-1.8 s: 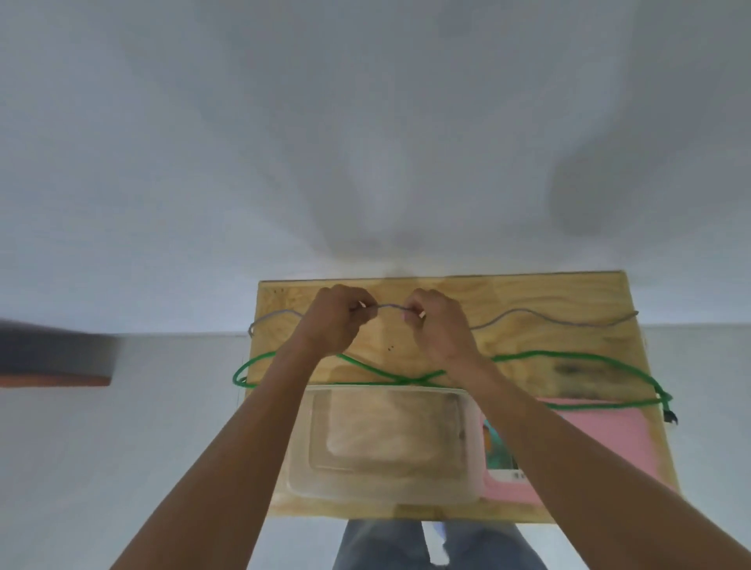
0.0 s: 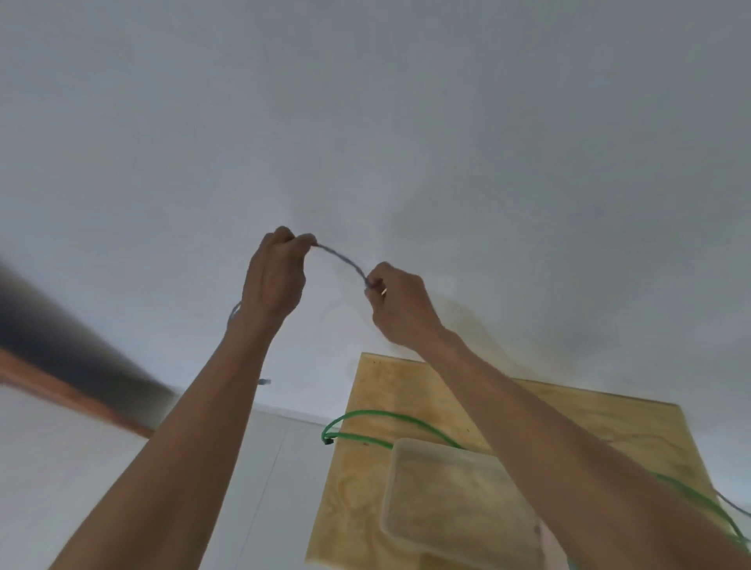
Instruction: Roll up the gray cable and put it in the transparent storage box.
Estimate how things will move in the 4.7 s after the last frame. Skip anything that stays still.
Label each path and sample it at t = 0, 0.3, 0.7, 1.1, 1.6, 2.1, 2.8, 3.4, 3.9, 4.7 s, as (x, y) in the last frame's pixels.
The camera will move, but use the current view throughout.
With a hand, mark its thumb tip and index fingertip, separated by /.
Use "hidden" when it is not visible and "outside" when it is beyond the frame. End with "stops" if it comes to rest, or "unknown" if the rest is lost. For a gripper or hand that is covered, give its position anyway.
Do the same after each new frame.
gray cable: (358, 269) (389, 223) (492, 201) (533, 194) (610, 367) (697, 338) (585, 189) (567, 234) (626, 232) (651, 222)
left hand: (294, 249)/(309, 238) (354, 185)/(365, 205) (450, 219)/(466, 243) (468, 175)/(494, 185) (578, 249)/(534, 288) (696, 278)/(728, 315) (615, 106)/(634, 111) (557, 185)/(567, 192) (635, 190)/(701, 230) (677, 178)/(706, 176)
right hand: (373, 286)/(371, 286) (413, 147)/(415, 144) (526, 203)/(527, 184) (548, 337)/(520, 345) (653, 228)/(621, 232) (637, 177)/(595, 215) (582, 215)/(560, 231) (609, 239)/(582, 228) (640, 170)/(647, 154) (614, 287)/(583, 279)

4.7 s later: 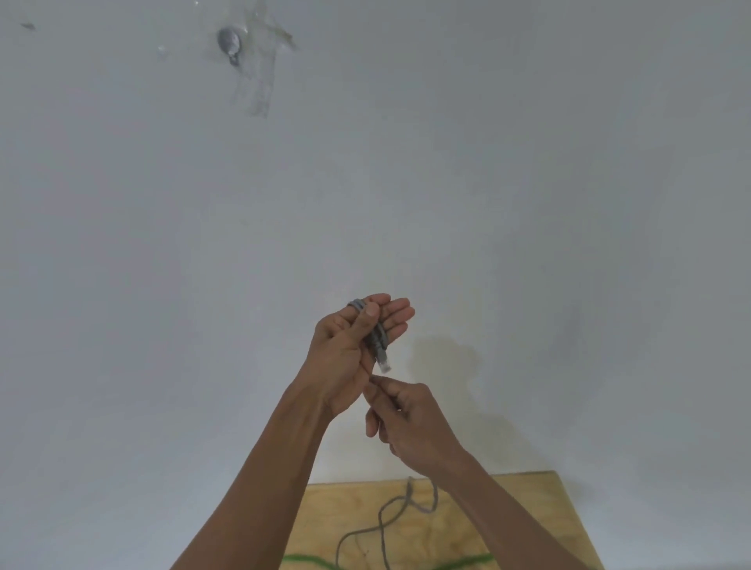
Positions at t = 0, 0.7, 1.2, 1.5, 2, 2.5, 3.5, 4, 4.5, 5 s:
gray cable: (375, 335) (377, 384) (334, 343) (349, 390) (366, 359) (343, 332) (333, 324) (351, 388) (369, 350) (334, 359)
left hand: (375, 306)/(394, 302) (368, 340)/(407, 375) (344, 323)/(362, 326) (353, 352)/(371, 384) (362, 322)/(385, 335) (347, 307)/(364, 326) (340, 307)/(352, 324) (341, 327)/(387, 389) (347, 303)/(412, 330) (331, 320)/(357, 368)
right hand: (368, 386)/(350, 383) (373, 322)/(373, 323) (361, 383)/(358, 401) (364, 356)/(350, 360) (370, 368)/(376, 390) (353, 380)/(355, 400) (342, 394)/(339, 408) (359, 350)/(370, 334) (358, 364)/(374, 401) (347, 406)/(344, 421)

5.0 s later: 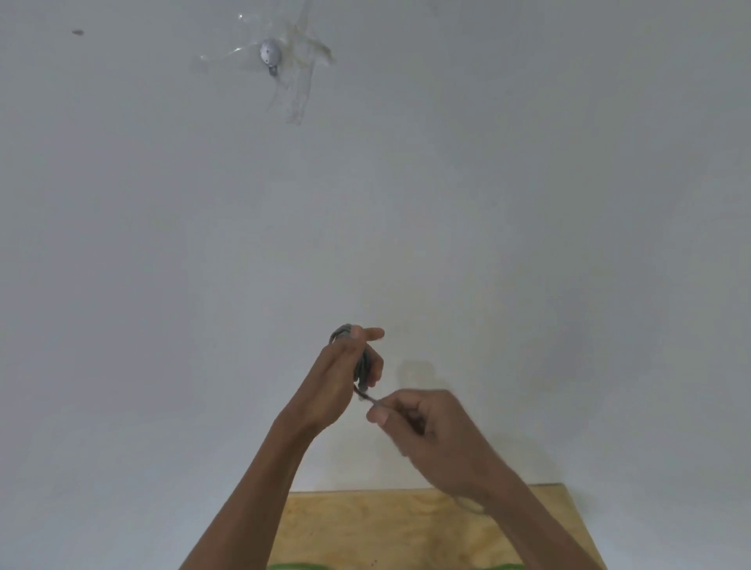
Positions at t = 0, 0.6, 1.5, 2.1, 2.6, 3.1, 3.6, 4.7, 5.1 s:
gray cable: (360, 362) (401, 376) (380, 386) (368, 371) (358, 355) (379, 367) (375, 379) (357, 391) (340, 392)
left hand: (358, 323)/(381, 371) (381, 329)/(441, 364) (375, 343)/(403, 392) (361, 326)/(369, 401) (383, 325)/(369, 384) (356, 321)/(368, 367) (338, 329)/(338, 376) (332, 348)/(328, 385) (323, 351)/(330, 387)
right hand: (375, 408)/(371, 423) (402, 364)/(392, 377) (392, 353)/(397, 358) (382, 334)/(368, 360) (389, 329)/(377, 347) (393, 336)/(382, 350) (380, 355)/(369, 353) (369, 388)/(344, 372) (336, 391)/(333, 385)

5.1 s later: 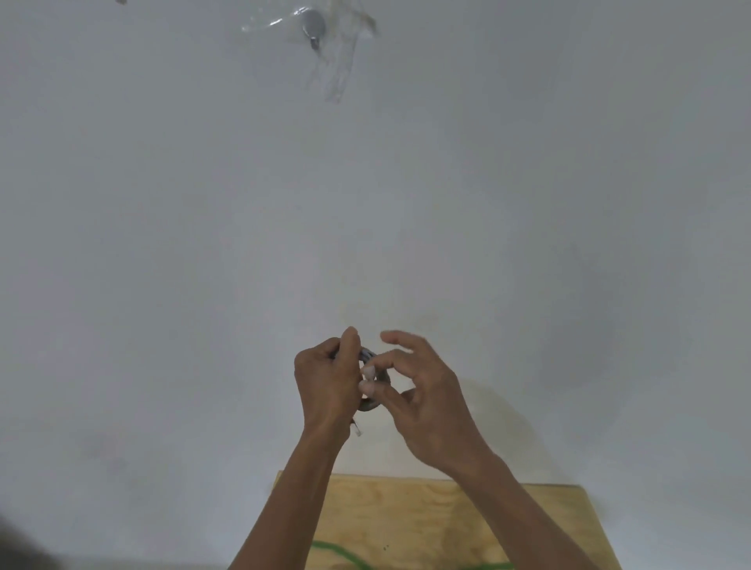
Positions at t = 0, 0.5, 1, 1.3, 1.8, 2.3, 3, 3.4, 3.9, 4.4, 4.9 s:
gray cable: (368, 378) (386, 395) (386, 387) (388, 386) (386, 377) (377, 389) (369, 394) (369, 425) (342, 508) outside outside
left hand: (351, 336)/(358, 373) (364, 345)/(366, 387) (360, 342)/(359, 381) (363, 343)/(371, 388) (358, 330)/(377, 380) (346, 334)/(369, 376) (344, 341)/(341, 389) (348, 371)/(346, 415) (321, 453)/(336, 499) (285, 555)/(290, 543) outside/(308, 563)
right hand: (365, 377)/(363, 371) (412, 355)/(432, 334) (396, 375)/(373, 394) (383, 380)/(372, 399) (381, 375)/(376, 359) (371, 374)/(359, 366) (370, 392)/(369, 376) (370, 406)/(369, 400) (348, 491)/(346, 475) outside outside

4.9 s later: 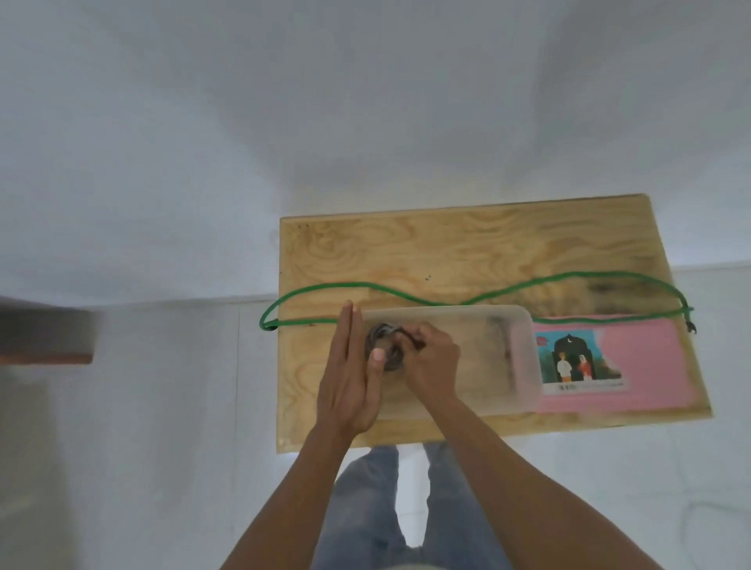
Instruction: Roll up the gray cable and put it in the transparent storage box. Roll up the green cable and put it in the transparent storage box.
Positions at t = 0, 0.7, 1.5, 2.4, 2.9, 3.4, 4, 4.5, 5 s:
green cable: (439, 303) (439, 303) (439, 303) (481, 290) (517, 232) (608, 93) outside hidden hidden
left hand: (375, 346)/(355, 308) (373, 345)/(354, 307) (378, 285)/(376, 268) (391, 283)/(400, 282) (405, 199)/(415, 203) (379, 73)/(394, 81) outside outside outside
right hand: (400, 337)/(400, 334) (400, 332)/(394, 324) (504, 278)/(497, 268) (523, 271)/(510, 275) (511, 267)/(513, 262) (605, 170)/(609, 186) (508, 136)/(480, 126) outside unknown

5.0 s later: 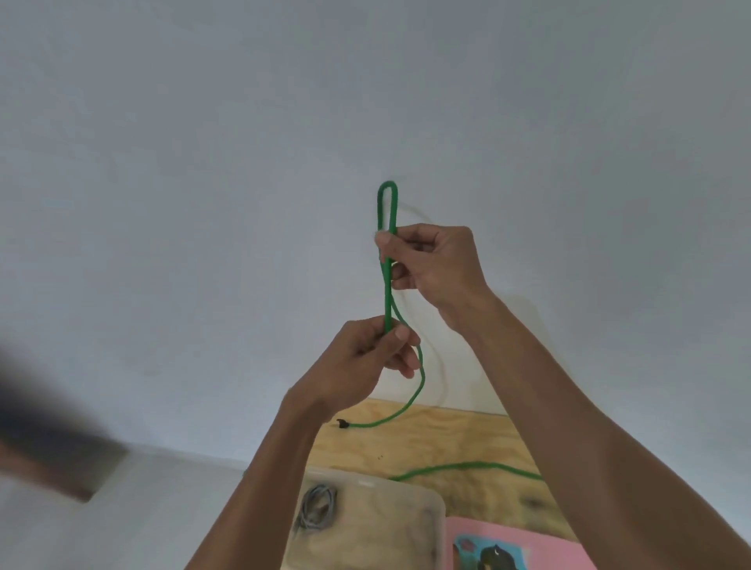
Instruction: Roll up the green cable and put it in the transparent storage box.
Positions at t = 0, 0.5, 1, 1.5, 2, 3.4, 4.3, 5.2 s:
green cable: (387, 264) (377, 224) (361, 178) (370, 204) (400, 235) (390, 197) (440, 237) (391, 193)
left hand: (401, 329)/(411, 348) (409, 239)/(446, 241) (370, 151)/(394, 144) (380, 188)/(402, 196) (401, 192)/(429, 261) (410, 187)/(421, 204) (461, 212)/(477, 241) (404, 177)/(419, 187)
right hand: (379, 234)/(381, 242) (372, 236)/(360, 240) (379, 247)/(369, 258) (383, 256)/(376, 259) (406, 218)/(412, 197) (410, 233)/(397, 232) (434, 229)/(424, 235) (405, 276)/(400, 274)

